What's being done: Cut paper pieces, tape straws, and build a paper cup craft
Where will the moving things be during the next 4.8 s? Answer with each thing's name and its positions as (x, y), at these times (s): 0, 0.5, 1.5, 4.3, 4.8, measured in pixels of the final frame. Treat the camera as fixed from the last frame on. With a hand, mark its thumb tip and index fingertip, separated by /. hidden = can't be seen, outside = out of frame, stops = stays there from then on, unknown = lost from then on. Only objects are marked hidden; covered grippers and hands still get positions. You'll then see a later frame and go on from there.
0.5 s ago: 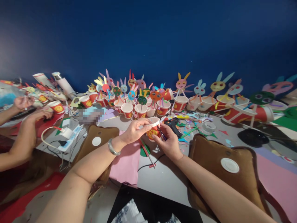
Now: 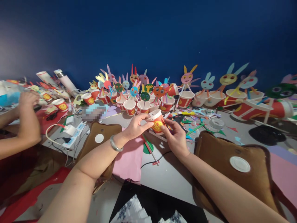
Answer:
red paper cup: (157, 121) (153, 120) (154, 119) (148, 120) (146, 119)
small dark scissors: (168, 126) (166, 127) (162, 129) (158, 144) (158, 144)
left hand: (154, 122)/(153, 122) (152, 121)/(153, 122) (153, 121)/(153, 122) (148, 116)/(146, 121) (148, 115)/(145, 119)

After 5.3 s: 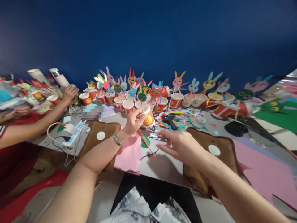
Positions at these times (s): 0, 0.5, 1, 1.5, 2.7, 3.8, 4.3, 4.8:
red paper cup: (147, 116) (155, 123) (157, 124) (158, 122) (145, 112) (154, 121) (154, 124) (156, 128)
joined green and red straws: (147, 144) (147, 144) (147, 144) (147, 144) (147, 144) (178, 119) (184, 123) (184, 133)
left hand: (147, 113)/(144, 117) (155, 125)/(151, 129) (155, 127)/(152, 127) (155, 124)/(155, 120) (153, 121)/(144, 107) (157, 132)/(155, 115) (156, 134)/(153, 116) (159, 137)/(159, 121)
right hand: (157, 139)/(159, 130) (151, 133)/(157, 118) (153, 133)/(157, 119) (152, 132)/(157, 120) (151, 136)/(156, 140) (165, 121)/(165, 125) (168, 119)/(171, 120) (166, 129)/(165, 128)

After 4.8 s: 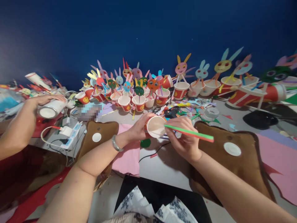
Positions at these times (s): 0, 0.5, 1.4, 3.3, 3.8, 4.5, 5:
red paper cup: (155, 126) (157, 130) (158, 133) hidden (155, 129) (158, 127) (157, 130)
joined green and red straws: (188, 132) (170, 130) (166, 134) (156, 128) (156, 129) (157, 126) (156, 129)
left hand: (159, 136)/(158, 118) (161, 142)/(159, 121) (162, 143)/(162, 124) unknown
right hand: (165, 127)/(164, 127) (159, 128)/(162, 115) (156, 131)/(154, 130) (166, 131)/(163, 133) (163, 131)/(163, 135) (165, 129)/(163, 131) (165, 133)/(162, 135)

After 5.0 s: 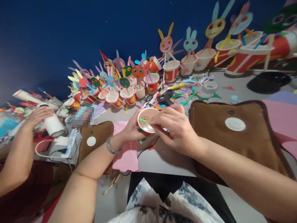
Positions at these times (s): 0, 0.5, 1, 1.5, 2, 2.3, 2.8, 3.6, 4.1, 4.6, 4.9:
red paper cup: (148, 121) (151, 124) (151, 123) (151, 123) (151, 124) (152, 124) (151, 124) (152, 130) (141, 111) (148, 117) (147, 118)
joined green and red straws: (145, 121) (145, 130) (148, 124) (147, 123) (147, 125) (147, 125) (149, 126) (145, 127) (142, 106) (148, 110) (141, 116)
left hand: (154, 134)/(150, 115) (157, 135)/(156, 114) (157, 135)/(154, 114) (157, 136)/(154, 114) (157, 135)/(156, 115) (157, 135)/(156, 115) (156, 136)/(158, 117) (155, 138)/(162, 120) (148, 123)/(142, 103) (147, 131)/(149, 109) (145, 122)/(137, 106)
right hand: (154, 123)/(151, 126) (156, 128)/(154, 129) (151, 125)/(153, 128) (151, 124)/(153, 126) (152, 125)/(154, 129) (151, 125)/(154, 129) (150, 124)/(151, 128) (148, 126)/(150, 130) (152, 120)/(160, 100) (148, 125)/(149, 105) (147, 125)/(147, 106)

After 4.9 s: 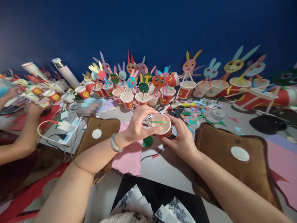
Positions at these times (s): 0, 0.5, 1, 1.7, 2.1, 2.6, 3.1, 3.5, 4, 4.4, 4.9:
red paper cup: (161, 126) (160, 129) (161, 129) (161, 127) (160, 126) (159, 138) (159, 138) (158, 139) (158, 140) (159, 139) (158, 137)
joined green and red straws: (158, 123) (153, 123) (153, 123) (155, 122) (154, 123) (159, 131) (161, 130) (160, 129) (159, 128) (157, 126) (154, 123)
left hand: (163, 130)/(157, 113) (163, 126)/(157, 125) (161, 125)/(158, 123) (158, 121)/(157, 116) (157, 118)/(155, 120) (164, 129)/(162, 129) (163, 125)/(162, 128) (163, 122)/(158, 126) (166, 128)/(158, 128) (163, 121)/(152, 125) (164, 128)/(154, 125)
right hand: (159, 133)/(164, 115) (155, 136)/(158, 122) (155, 136)/(159, 122) (155, 135)/(161, 121) (154, 135)/(162, 117) (160, 132)/(160, 130) (161, 130)/(159, 130) (160, 130)/(158, 132) stops

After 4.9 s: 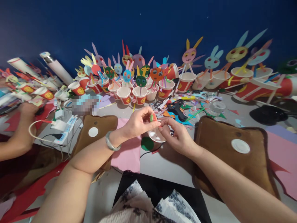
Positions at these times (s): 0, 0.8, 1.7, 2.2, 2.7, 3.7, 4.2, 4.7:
red paper cup: (157, 133) (158, 132) (158, 124) (157, 125) (157, 125) (154, 126) (156, 123) (155, 122)
joined green and red straws: (153, 119) (152, 119) (148, 118) (149, 119) (147, 119) (145, 117) (158, 105) (159, 106)
left hand: (163, 124)/(153, 120) (158, 125)/(154, 124) (157, 118)/(150, 119) (157, 121)/(151, 122) (156, 118)/(147, 121) (159, 120)/(149, 120) (163, 129)/(155, 108) (160, 122)/(157, 111)
right hand: (160, 127)/(160, 128) (159, 126)/(160, 122) (154, 133)/(154, 115) (154, 133)/(153, 115) (153, 135)/(156, 114) (162, 121)/(158, 118) (168, 116)/(168, 119) (174, 113)/(173, 116)

